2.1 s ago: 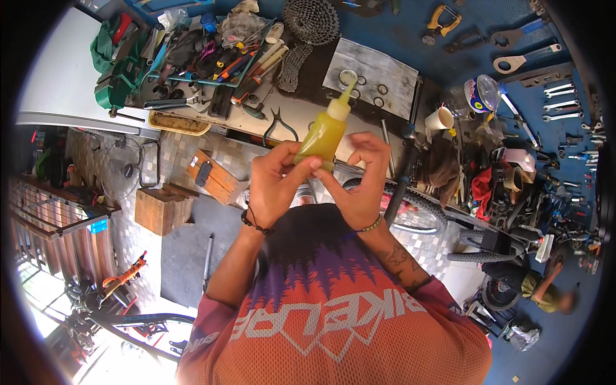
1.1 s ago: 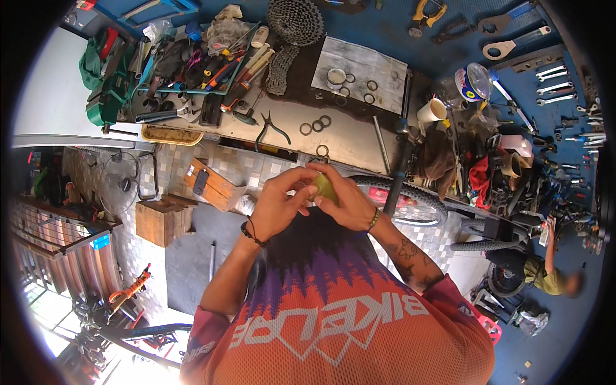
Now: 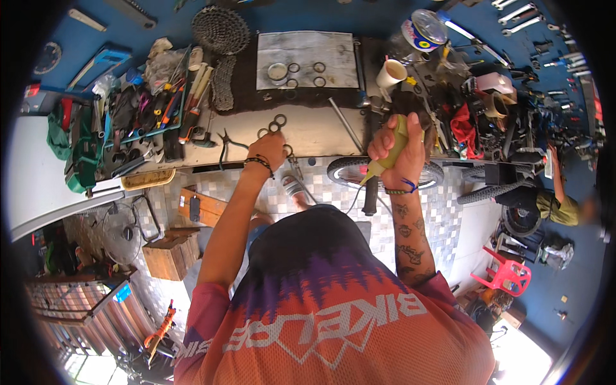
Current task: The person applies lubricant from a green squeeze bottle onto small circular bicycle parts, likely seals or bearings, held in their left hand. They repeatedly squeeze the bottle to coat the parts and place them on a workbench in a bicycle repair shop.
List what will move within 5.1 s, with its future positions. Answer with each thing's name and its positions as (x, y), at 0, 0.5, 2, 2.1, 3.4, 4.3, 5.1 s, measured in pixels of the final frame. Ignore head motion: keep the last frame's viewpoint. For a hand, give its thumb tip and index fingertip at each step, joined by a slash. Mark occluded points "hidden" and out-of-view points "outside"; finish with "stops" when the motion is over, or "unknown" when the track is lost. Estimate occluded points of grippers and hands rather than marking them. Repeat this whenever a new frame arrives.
yellow-green squeeze bottle: (390, 147) (383, 98) (299, 77) (306, 70) (363, 54) (353, 75) (297, 137)
metal ring bearing: (287, 150) (262, 143) (235, 207) (235, 206) (240, 203) (241, 225) (229, 192)
left hand: (284, 150)/(280, 144) (254, 147)/(263, 147) (206, 233)/(226, 171) (206, 233)/(225, 170) (208, 226)/(223, 178) (227, 220)/(226, 215) (222, 204)/(227, 195)
right hand: (418, 115)/(390, 125) (415, 55)/(383, 68) outside/(146, 99) outside/(149, 90) outside/(306, 19) (352, 4)/(307, 54) (296, 150)/(300, 117)

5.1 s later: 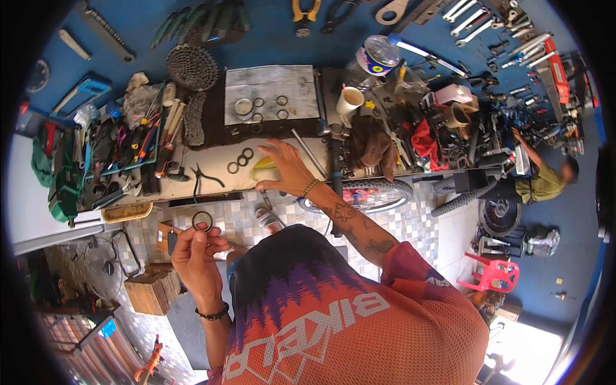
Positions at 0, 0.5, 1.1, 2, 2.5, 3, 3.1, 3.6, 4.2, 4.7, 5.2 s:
metal ring bearing: (202, 221) (209, 209) (252, 249) (119, 323) hidden hidden hidden hidden (70, 317) (73, 308) (77, 298)
dark brown rag: (372, 144) (372, 138) (169, 252) (122, 367) (119, 357) (107, 344) (104, 346) (81, 343) (64, 339) (71, 343) (73, 321)
left hand: (197, 232)/(201, 225) (198, 219)/(204, 214) (283, 246)/(273, 233) (140, 302)/(139, 300) (121, 301)/(120, 300) (108, 297)/(106, 295) (107, 300)/(103, 297) (100, 299)/(99, 296) (76, 305)/(82, 298) (86, 306)/(87, 307) (89, 292)/(91, 288)
right hand: (263, 180)/(265, 149) (380, 153)/(387, 147) (292, 234)/(293, 203) (147, 280)/(144, 275) (121, 287)/(119, 281) (105, 278)/(104, 271) (104, 280)/(104, 273) (97, 290)/(93, 287) (78, 288)/(77, 280) (89, 300)/(87, 295) (91, 285)/(90, 278)

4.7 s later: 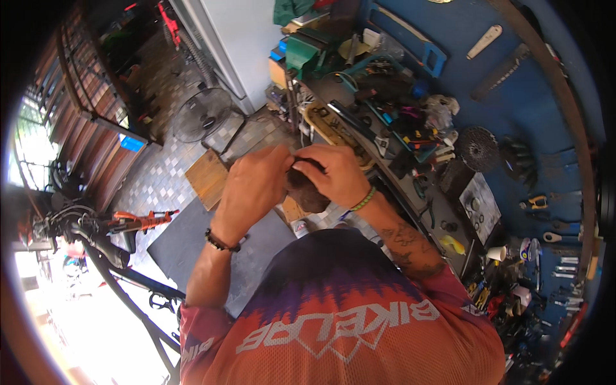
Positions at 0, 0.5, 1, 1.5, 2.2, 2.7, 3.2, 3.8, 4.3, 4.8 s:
metal ring bearing: (300, 148) (317, 154) (404, 195) (440, 214) hidden hidden hidden hidden (439, 216) (439, 216)
dark brown rag: (306, 187) (320, 186) (406, 230) (399, 294) hidden hidden hidden (377, 285) (466, 311) (495, 284)
left hand: (287, 159)/(282, 160) (304, 157)/(306, 157) (401, 211)/(397, 209) (435, 211)/(432, 210) (282, 196)/(276, 183) (285, 195)/(279, 182) (288, 199)/(278, 189) (369, 293)/(376, 287) (436, 286)/(440, 285) (420, 270)/(422, 265)
right hand: (301, 163)/(300, 156) (324, 161)/(325, 154) (420, 225)/(421, 222) (406, 293)/(405, 295) (351, 281)/(352, 284) (340, 270)/(342, 276) (355, 291)/(356, 299) (395, 297)/(390, 303) (473, 310)/(483, 310) (450, 252)/(455, 241)

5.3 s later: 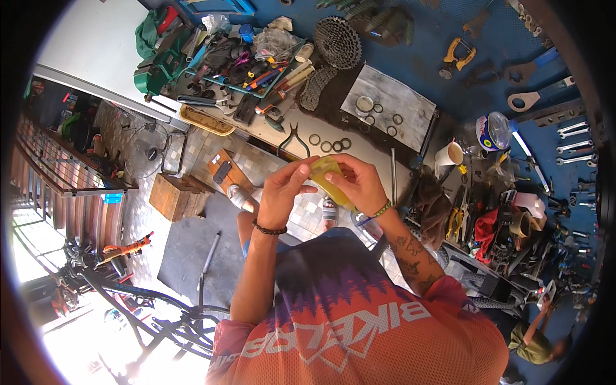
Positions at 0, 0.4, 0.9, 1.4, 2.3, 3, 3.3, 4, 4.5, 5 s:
yellow-green squeeze bottle: (331, 183) (319, 190) (304, 175) (295, 190) (394, 206) (431, 209) (441, 192) (448, 216) (461, 184) (523, 145)
metal ring bearing: (315, 140) (315, 140) (315, 140) (315, 140) (315, 140) (315, 140) (315, 140) (310, 137) (351, 138) (400, 162)
metal ring bearing: (326, 146) (326, 146) (326, 146) (326, 146) (326, 146) (317, 149) (329, 153) (359, 165) (359, 165) hidden
left hand: (307, 168)/(313, 160) (306, 168)/(302, 161) (298, 167)/(311, 166) (286, 164)/(305, 171) (367, 181)/(369, 149) (320, 154)/(315, 147) (351, 170)/(350, 163) (310, 144)/(307, 131) (332, 132)/(341, 140) (355, 158)/(373, 162)
right hand: (328, 176)/(327, 161) (315, 170)/(314, 156) (309, 151)/(306, 142) (306, 172)/(299, 162) (415, 182)/(390, 197) (463, 192)/(434, 198) (472, 176)/(442, 181) (476, 203)/(451, 206) (493, 169)/(459, 171) (567, 110)/(513, 130)

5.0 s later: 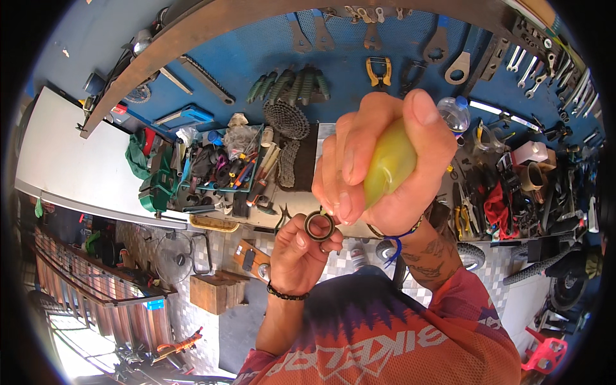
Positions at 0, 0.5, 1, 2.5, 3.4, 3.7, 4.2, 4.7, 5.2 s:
yellow-green squeeze bottle: (388, 166) (361, 183) (356, 193) (365, 196) stops
left hand: (295, 234)/(313, 229) (291, 242)/(315, 209) (291, 243)/(315, 207) (301, 241)/(323, 209) (306, 247)/(322, 213) (305, 242)/(320, 210) stops
right hand: (424, 81)/(351, 171) (390, 94)/(327, 189) (376, 108)/(324, 196) (390, 105)/(337, 194) (386, 114)/(340, 196) (384, 110)/(337, 195) (379, 110)/(337, 194) (379, 115)/(336, 191) (380, 117)/(337, 193)

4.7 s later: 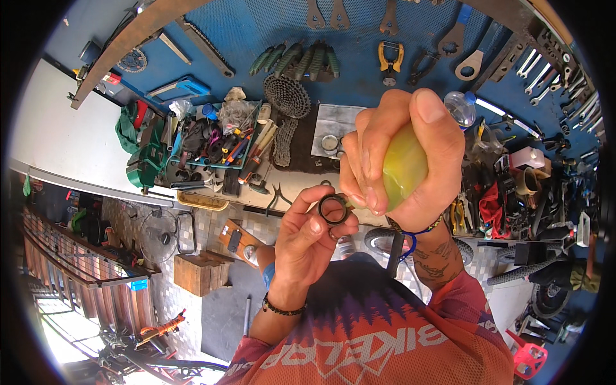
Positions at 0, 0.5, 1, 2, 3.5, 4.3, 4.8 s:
yellow-green squeeze bottle: (403, 167) (403, 169) (401, 165) (402, 170) (399, 174) (390, 177) (390, 178)
right hand: (425, 83)/(367, 160) (426, 85)/(368, 162) (424, 84)/(366, 156) (430, 85)/(370, 160) (423, 87)/(362, 166) (408, 85)/(353, 171) (411, 87)/(352, 172)

